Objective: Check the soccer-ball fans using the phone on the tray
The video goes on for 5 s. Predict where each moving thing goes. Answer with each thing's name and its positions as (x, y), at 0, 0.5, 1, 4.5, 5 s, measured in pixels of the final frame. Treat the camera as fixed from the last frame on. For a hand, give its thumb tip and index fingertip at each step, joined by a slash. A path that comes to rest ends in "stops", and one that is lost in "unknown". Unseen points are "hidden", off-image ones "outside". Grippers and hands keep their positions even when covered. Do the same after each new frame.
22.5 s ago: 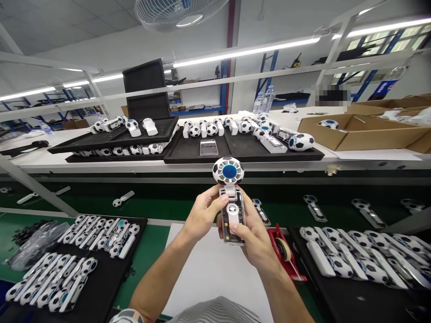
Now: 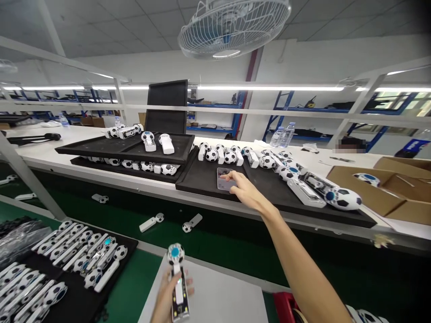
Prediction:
white soccer-ball handheld fan: (178, 283) (199, 274) hidden (248, 233) (248, 233)
left hand: (184, 271)/(178, 270) (199, 270)/(196, 273) unknown
right hand: (233, 190)/(229, 184) (234, 190)/(230, 184) (241, 187)/(238, 182) (235, 185)/(230, 180) (245, 187)/(242, 184)

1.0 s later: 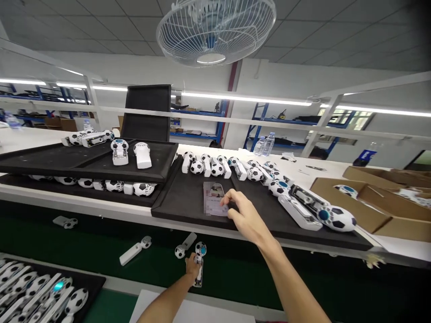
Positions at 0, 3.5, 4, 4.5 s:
white soccer-ball handheld fan: (185, 245) hidden hidden outside
right hand: (232, 210)/(228, 205) (224, 208)/(219, 202) (237, 210)/(232, 207) (229, 211)/(222, 205)

